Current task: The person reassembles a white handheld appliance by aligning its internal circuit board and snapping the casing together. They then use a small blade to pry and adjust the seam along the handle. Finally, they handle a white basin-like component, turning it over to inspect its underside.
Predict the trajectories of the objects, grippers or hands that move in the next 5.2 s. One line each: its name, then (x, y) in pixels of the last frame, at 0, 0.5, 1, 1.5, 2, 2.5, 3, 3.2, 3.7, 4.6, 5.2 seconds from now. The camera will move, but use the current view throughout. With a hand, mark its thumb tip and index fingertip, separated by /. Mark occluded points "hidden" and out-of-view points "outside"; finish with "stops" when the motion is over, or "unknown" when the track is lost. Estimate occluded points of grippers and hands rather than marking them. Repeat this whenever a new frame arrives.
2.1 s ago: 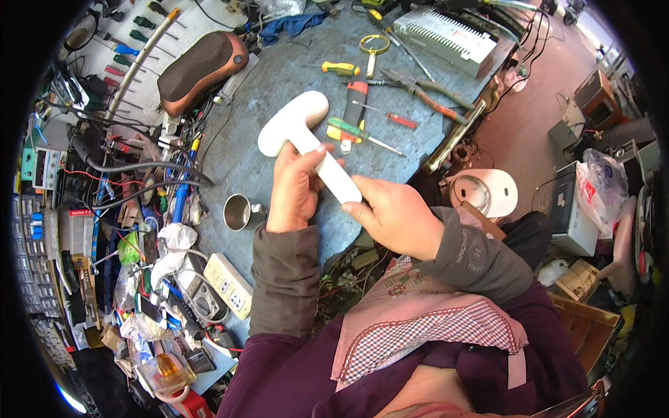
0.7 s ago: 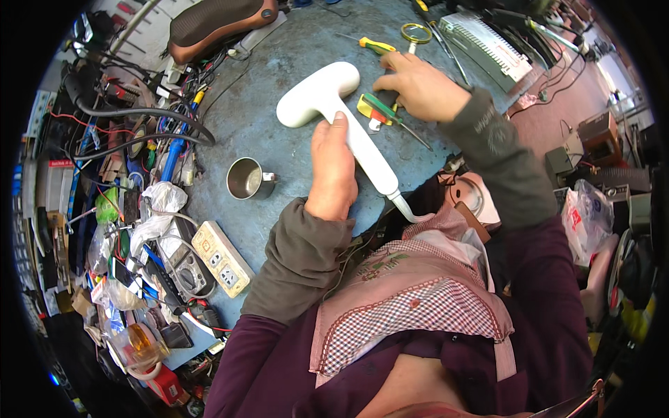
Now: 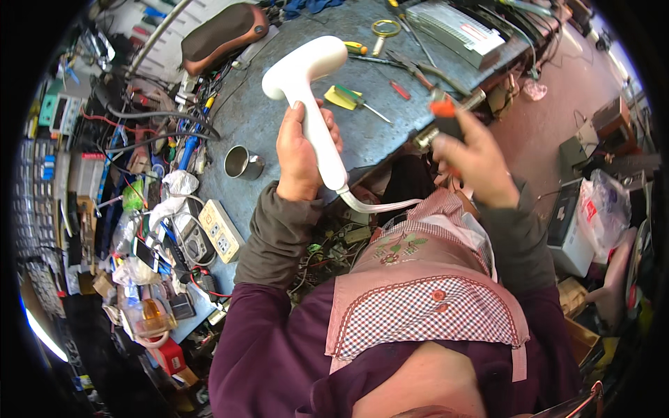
white T-shaped handheld appliance: (305, 104) (384, 148) (372, 178) (378, 174) stops
orange and black utility knife: (446, 123) (468, 214) (465, 208) (459, 199) (423, 212) (408, 208) (408, 218) (407, 232) (407, 225) (410, 218) (410, 217)
left hand: (295, 104)/(322, 104) (375, 151)/(395, 152) (364, 174)/(381, 175) (372, 172)/(387, 175) (373, 171)/(390, 173) (373, 172)/(391, 173) (376, 179)/(394, 181) stops
right hand: (436, 140)/(428, 113) (469, 252)/(460, 219) (478, 216)/(458, 205) (470, 202)/(445, 193) (420, 202)/(419, 212) (408, 208)/(410, 209) (411, 219)/(408, 218) (411, 228)/(410, 227) (413, 225)/(413, 221) (417, 219)/(419, 215) (418, 222)/(421, 218)

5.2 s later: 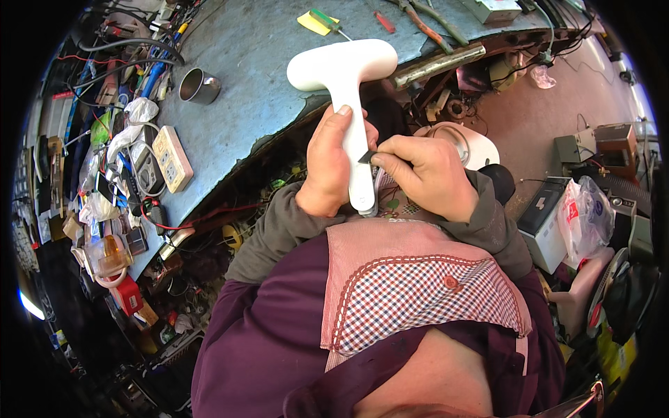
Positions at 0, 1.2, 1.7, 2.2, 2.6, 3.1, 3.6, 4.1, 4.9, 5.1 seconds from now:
orange and black utility knife: (370, 159) (369, 189) (369, 158) (370, 150) (368, 168) (368, 161) (370, 154) (369, 162) (377, 181) (378, 185)
right hand: (378, 166)/(384, 163) (377, 190)/(384, 185) (376, 162)/(379, 157) (378, 153)/(384, 151) (377, 167)/(385, 165) (376, 164)/(379, 162) (376, 158)/(376, 155) (376, 167)/(377, 165) (384, 187)/(390, 185) (388, 190)/(391, 183)

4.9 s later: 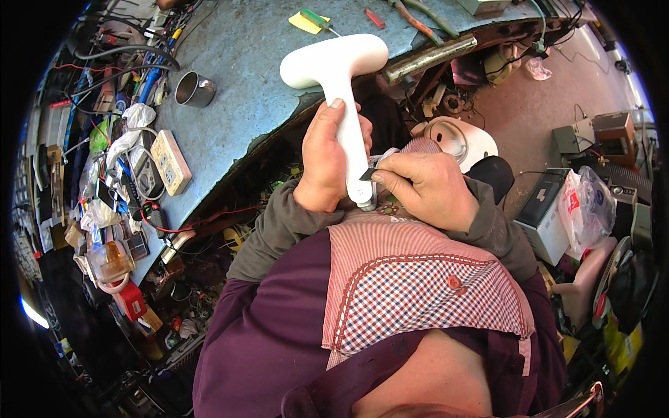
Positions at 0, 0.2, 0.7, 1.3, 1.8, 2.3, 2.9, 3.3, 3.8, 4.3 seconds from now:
orange and black utility knife: (371, 175) (372, 179) (374, 171) (372, 202) (375, 181) (406, 158) (382, 131) (374, 94) (404, 155) (478, 98)
left hand: (332, 101)/(356, 108) (335, 103)/(357, 110) (330, 101)/(356, 108) (330, 101)/(356, 107) (328, 101)/(354, 107) (326, 94)/(354, 101) (311, 88)/(357, 97) (313, 91)/(356, 97) (315, 92)/(357, 103) (317, 89)/(361, 90)
right hand: (379, 180)/(385, 178) (383, 183)/(386, 176) (382, 181)/(387, 177) (383, 198)/(389, 192) (385, 190)/(388, 184) (387, 170)/(390, 153) (366, 158)/(371, 143) (350, 113)/(364, 112) (381, 120)/(376, 121) (417, 58)/(412, 39)

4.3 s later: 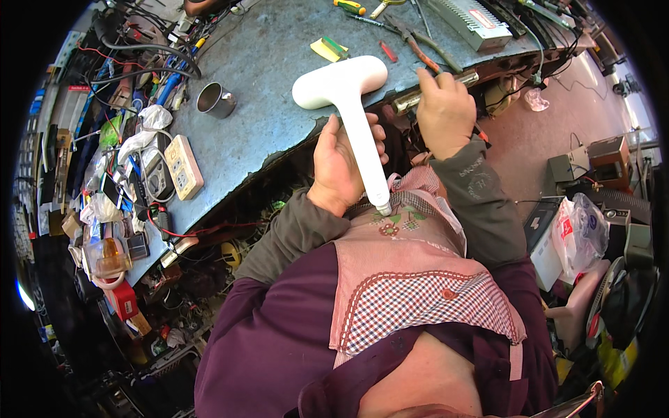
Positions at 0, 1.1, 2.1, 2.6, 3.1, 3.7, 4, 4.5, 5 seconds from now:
white T-shaped handheld appliance: (352, 117) (393, 108) (411, 134) (408, 132) (405, 133) (400, 137) stops
orange and black utility knife: (477, 130) (412, 123) (416, 154) (402, 179) (406, 151) (399, 170) (409, 158) (405, 169) (407, 173)
left hand: (332, 114)/(373, 118) (383, 89)/(402, 103) (407, 126)/(424, 134) (400, 124)/(415, 134) (397, 124)/(417, 130) (390, 124)/(408, 135) (387, 124)/(408, 139) (385, 123)/(405, 131) (378, 122)/(406, 135)
right hand: (424, 91)/(421, 74) (421, 131)/(419, 137) (422, 161)/(421, 163) (409, 184)/(411, 183) (413, 158)/(414, 159) (406, 177)/(410, 179) (424, 174)/(414, 153) (414, 183)/(407, 155) (409, 184)/(413, 172)

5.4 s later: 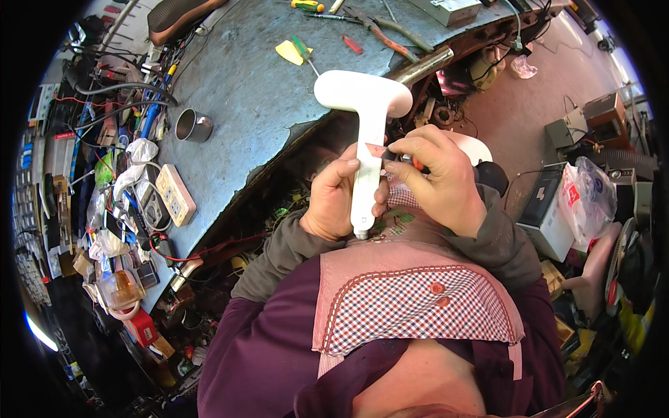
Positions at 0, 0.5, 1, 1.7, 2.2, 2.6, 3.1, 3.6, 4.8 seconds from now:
white T-shaped handheld appliance: (371, 134) (377, 131) (376, 128) (378, 128) (384, 126) (384, 126) (382, 128) (383, 127) (389, 129)
orange and black utility knife: (397, 157) (370, 162) (366, 161) (366, 154) (376, 152) (378, 151) (381, 124) (412, 157) (381, 144)
left hand: (348, 158)/(385, 140) (375, 160)/(390, 143) (372, 161)/(388, 143) (374, 154)/(389, 151) (383, 170)/(392, 147) (377, 160)/(393, 146) (373, 152)/(392, 145) (380, 137)/(388, 155) (347, 126)/(394, 141)
right hand: (394, 168)/(395, 152) (395, 178)/(387, 163) (390, 175)/(379, 156) (389, 164)/(381, 151) (391, 161)/(387, 146) (392, 159)/(387, 145) (394, 135)/(392, 125) (402, 126)/(393, 123) (395, 152)/(387, 133)

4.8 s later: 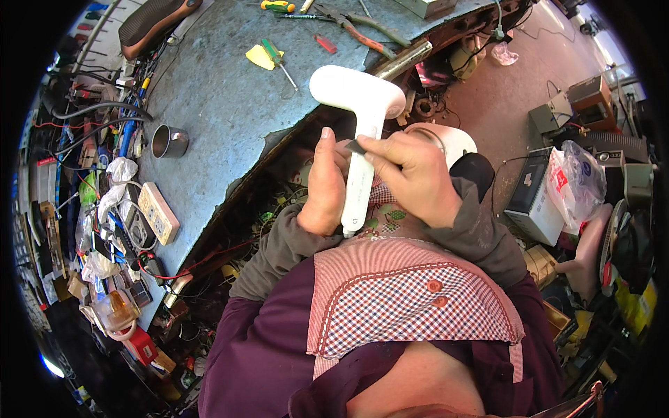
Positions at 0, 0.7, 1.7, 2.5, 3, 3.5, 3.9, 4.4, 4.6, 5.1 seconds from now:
white T-shaped handheld appliance: (368, 131) (354, 115) (330, 117) (323, 118) (326, 120) (324, 120) (322, 123) stops
orange and black utility knife: (360, 148) (371, 163) (347, 169) (347, 167) (339, 177) (335, 171) (335, 198) (332, 192) (332, 186) (331, 181)
left hand: (324, 130)/(374, 142) (336, 128)/(370, 137) (316, 133)/(347, 128) (305, 129)/(349, 131) (306, 133)/(351, 137) (300, 129)/(347, 131) (303, 133)/(350, 141) stops
right hand: (375, 155)/(365, 136) (380, 172)/(367, 149) (358, 179)/(351, 160) (352, 176)/(344, 156) (353, 186)/(343, 170) (348, 182)/(340, 163) (351, 200)/(339, 186) (348, 196)/(339, 182) (346, 196)/(337, 179) (347, 190)/(338, 172)

